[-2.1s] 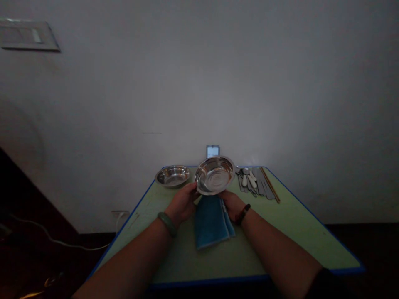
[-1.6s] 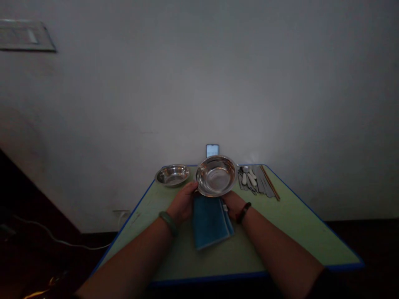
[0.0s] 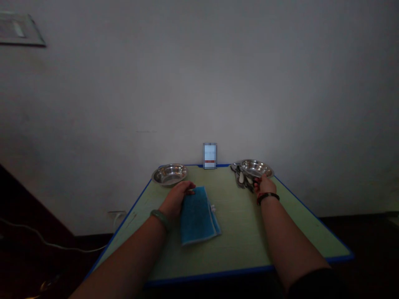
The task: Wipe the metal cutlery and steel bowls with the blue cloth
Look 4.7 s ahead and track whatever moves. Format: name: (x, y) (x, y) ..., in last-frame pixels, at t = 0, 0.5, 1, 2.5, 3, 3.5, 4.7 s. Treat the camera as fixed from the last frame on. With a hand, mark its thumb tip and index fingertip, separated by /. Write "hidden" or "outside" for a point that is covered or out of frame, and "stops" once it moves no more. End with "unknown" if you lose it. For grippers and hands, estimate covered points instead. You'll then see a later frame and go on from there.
round steel bowl: (170, 174) (170, 174) (170, 174) (170, 175) (188, 174) (194, 174) (189, 173)
blue cloth: (199, 216) (199, 216) (200, 216) (217, 210) (217, 203) hidden (201, 205)
left hand: (192, 182)/(193, 185) (191, 182)/(193, 185) (192, 182)/(193, 185) (166, 181)/(164, 181) (177, 179)/(175, 180) (185, 180)/(183, 181) (187, 185)/(180, 171)
right hand: (261, 174)/(260, 177) (257, 168)/(254, 175) (238, 173)/(240, 181) (214, 189)/(214, 189) (218, 184)/(216, 186) unknown

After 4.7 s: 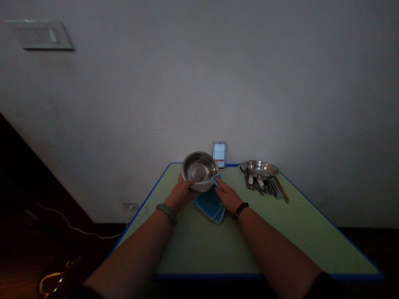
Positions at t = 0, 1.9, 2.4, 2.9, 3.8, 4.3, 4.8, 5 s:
round steel bowl: (199, 171) (216, 188) (215, 183) (207, 175) (204, 178) (216, 188) (216, 184) (211, 178)
blue cloth: (211, 203) (216, 214) (209, 216) (208, 215) (220, 197) (219, 213) (212, 216) (208, 213)
left hand: (197, 182)/(191, 168) (206, 187)/(209, 192) (202, 181)/(204, 189) (196, 178)/(198, 181) (195, 184)/(195, 182) (207, 193)/(210, 187) (209, 188)/(209, 181) (204, 184)/(206, 181)
right hand: (214, 187)/(212, 176) (222, 176)/(215, 177) (212, 183)/(207, 182) (212, 187)/(207, 188) (228, 174)/(220, 173) (229, 172)/(214, 176) (220, 175)/(211, 176) (212, 182)/(206, 183)

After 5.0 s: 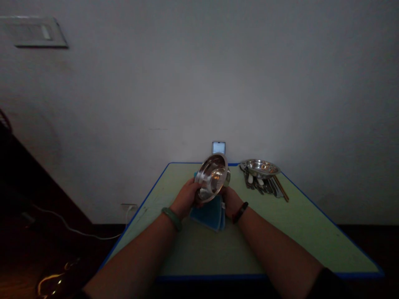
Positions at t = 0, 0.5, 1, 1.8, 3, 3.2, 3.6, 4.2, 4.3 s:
round steel bowl: (212, 178) (204, 173) (204, 174) (202, 174) (207, 184) (208, 182) (209, 176) (205, 185) (205, 186)
blue cloth: (209, 213) (211, 216) (221, 199) (217, 184) (222, 189) stops
left hand: (205, 184)/(206, 181) (194, 182)/(195, 179) (193, 181)/(191, 174) (200, 182)/(189, 168) (197, 180)/(198, 172) (198, 183)/(196, 170) (208, 186)/(196, 170) (194, 178)/(195, 176) (195, 179)/(196, 176)
right hand: (213, 182)/(206, 183) (217, 194)/(214, 192) (229, 181)/(230, 180) (222, 178)/(218, 177) (223, 184)/(221, 181) stops

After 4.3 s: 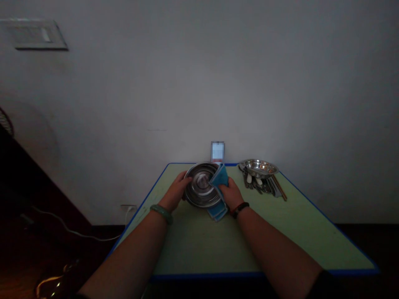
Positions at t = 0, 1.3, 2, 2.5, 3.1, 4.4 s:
round steel bowl: (203, 185) (204, 184) (207, 181) (210, 174) (203, 190) (209, 173)
left hand: (192, 179)/(194, 176) (192, 175)/(191, 181) (196, 178)/(188, 169) (211, 186)/(202, 173) (193, 179)/(195, 178) (208, 184)/(195, 170)

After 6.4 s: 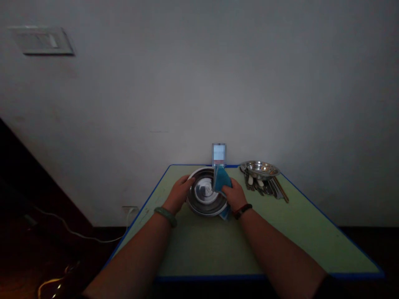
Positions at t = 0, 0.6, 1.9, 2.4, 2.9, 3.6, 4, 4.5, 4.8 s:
round steel bowl: (206, 192) (205, 180) (214, 185) (216, 186) (210, 185) (205, 182) (205, 182) (206, 183) (211, 181)
blue cloth: (222, 185) (220, 186) (232, 170) (228, 172) (210, 216) (212, 215) (213, 214) (220, 208) (220, 212)
left hand: (196, 178)/(198, 179) (198, 181)/(194, 174) (203, 197)/(206, 192) (208, 196)/(211, 188) (202, 187)/(201, 182) (199, 185)/(196, 179) (196, 183)/(193, 178) (196, 184)/(194, 179) (202, 184)/(203, 179)
right hand: (224, 187)/(221, 183) (220, 183)/(220, 179) (229, 172)/(218, 170) (222, 173)/(212, 175) (211, 184)/(205, 183) (214, 180)/(206, 180) (218, 177)/(204, 181) (222, 177)/(221, 177) (219, 183)/(228, 173)

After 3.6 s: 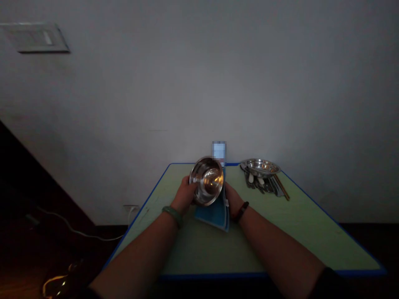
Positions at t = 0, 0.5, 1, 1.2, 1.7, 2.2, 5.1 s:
blue cloth: (213, 213) (214, 213) (221, 206) (221, 210) (215, 211) (211, 207) (212, 215)
right hand: (215, 179)/(207, 179) (219, 175)/(205, 180) (223, 176)/(221, 176) (220, 182)/(229, 172) (222, 177)/(215, 179) (222, 176)/(214, 182) (226, 174)/(210, 180)

